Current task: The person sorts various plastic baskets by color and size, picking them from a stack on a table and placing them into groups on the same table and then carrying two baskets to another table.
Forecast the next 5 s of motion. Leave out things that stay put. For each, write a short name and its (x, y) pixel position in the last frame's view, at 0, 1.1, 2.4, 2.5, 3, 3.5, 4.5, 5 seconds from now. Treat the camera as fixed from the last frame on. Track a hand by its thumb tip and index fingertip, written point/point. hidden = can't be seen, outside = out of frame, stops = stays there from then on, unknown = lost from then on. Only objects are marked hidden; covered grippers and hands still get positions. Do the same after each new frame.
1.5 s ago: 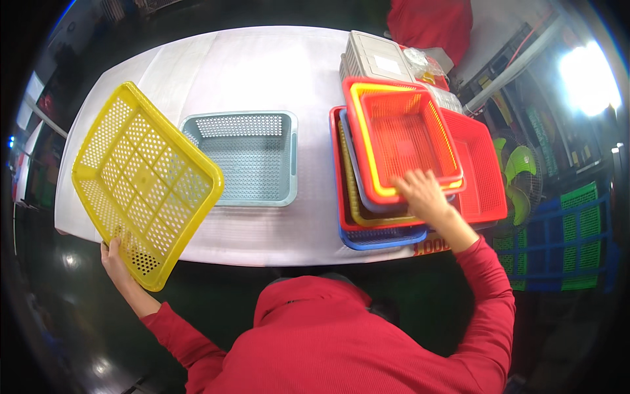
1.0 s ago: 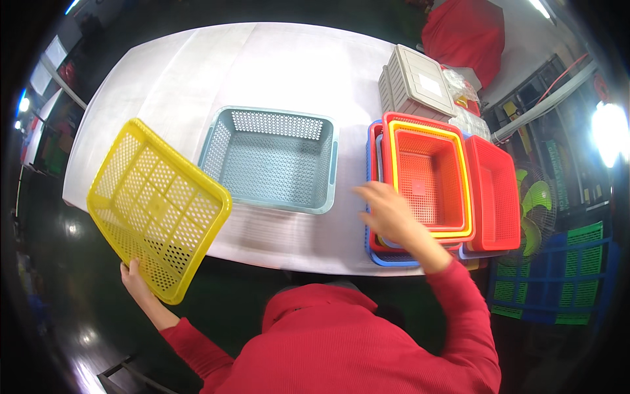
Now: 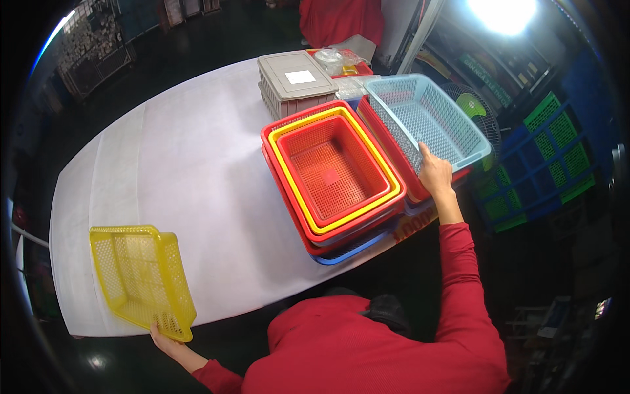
shallow yellow perforated basket: (141, 281) (204, 256) stops
light blue perforated basket: (428, 123) (433, 138) stops
small red perforated basket: (332, 169) (366, 99) (446, 99) (442, 101) (440, 113) (437, 132) hidden hidden
deep yellow perforated basket: (293, 182) (333, 171) (349, 170) (347, 170) (342, 175) (342, 178) (352, 144) (297, 63)
deep red perforated basket: hidden hidden (385, 209) (383, 209) (378, 214) (377, 215) (353, 176) (364, 180)
left hand: (151, 322)/(154, 314) (354, 225)/(344, 212) (363, 194)/(350, 189) (363, 196)/(350, 192) (363, 209)/(350, 205) (359, 210)/(349, 207) (362, 116)/(348, 124) (250, 26)/(245, 46)
right hand: (426, 161)/(423, 141) (391, 134)/(392, 121) (448, 130)/(453, 122) (439, 136)/(444, 126) (425, 138)/(423, 124) (423, 158)/(413, 150) (382, 132)/(373, 118) (395, 159)/(385, 152)

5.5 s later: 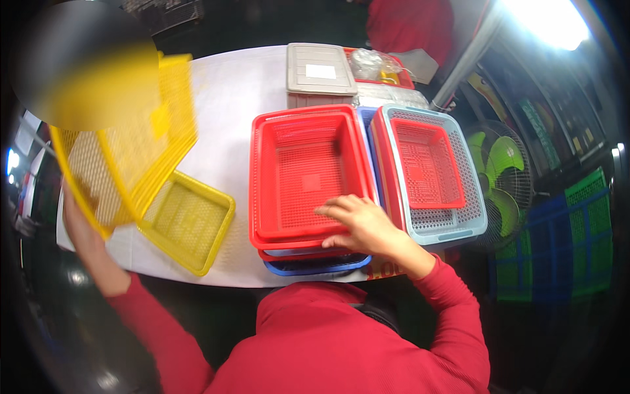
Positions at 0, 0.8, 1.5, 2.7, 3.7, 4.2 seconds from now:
deep yellow perforated basket: (126, 148) (146, 317) (197, 393) (116, 378) (100, 343) (77, 322)
deep red perforated basket: (309, 177) (249, 90) (140, 363) (72, 309) (48, 271) (58, 253)
left hand: (63, 182)/(77, 168) (103, 305)/(93, 294) (178, 379)/(173, 379) (111, 376)/(119, 384) (98, 344)/(104, 352) (75, 320)/(79, 327)
right hand: (331, 233)/(325, 208) (301, 166)/(279, 163) (199, 294)/(169, 278) (86, 310)/(84, 308) (55, 281)/(56, 277) (60, 257)/(62, 252)

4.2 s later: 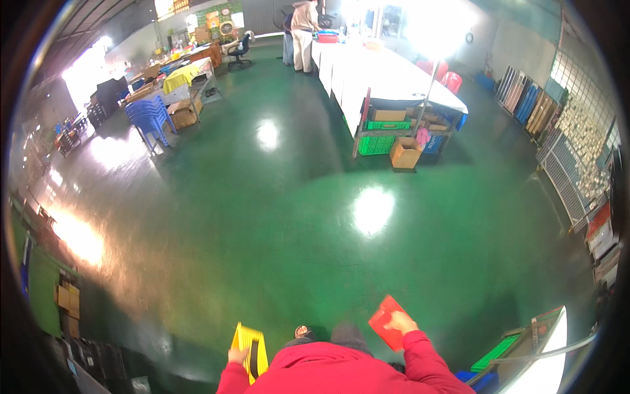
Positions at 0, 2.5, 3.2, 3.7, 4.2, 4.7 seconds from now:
deep yellow perforated basket: (250, 353) (281, 69) (281, 75) (291, 86) (304, 116) hidden
deep red perforated basket: (390, 321) (330, 44) (335, 44) (335, 44) hidden hidden
left hand: (249, 347)/(240, 352) (280, 67)/(278, 70) (281, 73)/(280, 75) (293, 83)/(293, 88) (306, 112)/(310, 117) (303, 136)/(309, 139)
right hand: (384, 328)/(390, 321) (327, 51)/(326, 48) (322, 49)/(321, 44) (288, 77)/(286, 80) (258, 95)/(258, 98) (238, 127)/(239, 130)

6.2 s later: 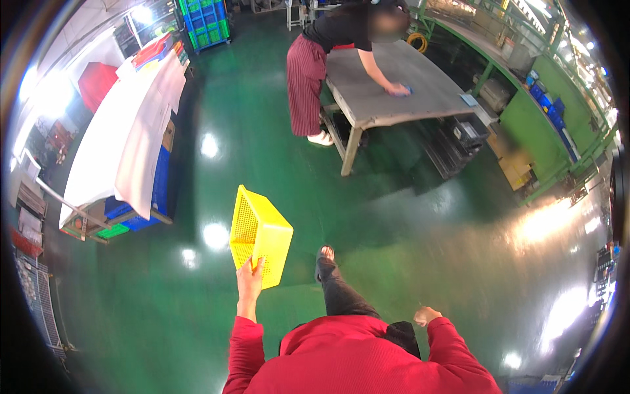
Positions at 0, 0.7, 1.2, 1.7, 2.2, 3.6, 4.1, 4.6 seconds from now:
deep yellow perforated basket: (260, 236) (199, 152) (241, 67) (267, 44) (367, 29) (406, 45) stops
left hand: (260, 261)/(257, 258) (203, 155)/(202, 159) (246, 75)/(245, 75) (256, 46)/(262, 43) (300, 31)/(302, 31) (315, 49)/(324, 44) (309, 46)/(316, 41) (265, 71)/(267, 71)
right hand: (415, 317)/(416, 318) (263, 135)/(262, 137) (259, 67)/(262, 77) (279, 43)/(280, 46) (354, 25)/(357, 28) (326, 44)/(327, 46) (255, 99)/(255, 103) (210, 117)/(211, 118)

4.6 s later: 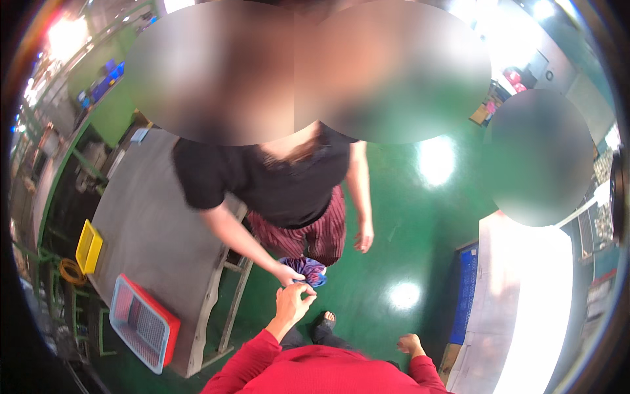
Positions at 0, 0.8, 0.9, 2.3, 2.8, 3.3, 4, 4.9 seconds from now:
left hand: (313, 297)/(311, 295) (394, 203)/(391, 199) (400, 193)/(397, 190) (297, 138)/(296, 143) (291, 51)/(291, 53) (277, 83)/(277, 85) (246, 36)/(246, 38) (226, 22)/(226, 23)
right hand: (400, 340)/(397, 341) (412, 280)/(410, 279) (417, 265)/(415, 265) (364, 71)/(363, 73) (347, 64)/(347, 67) (290, 24)/(288, 24) outside outside

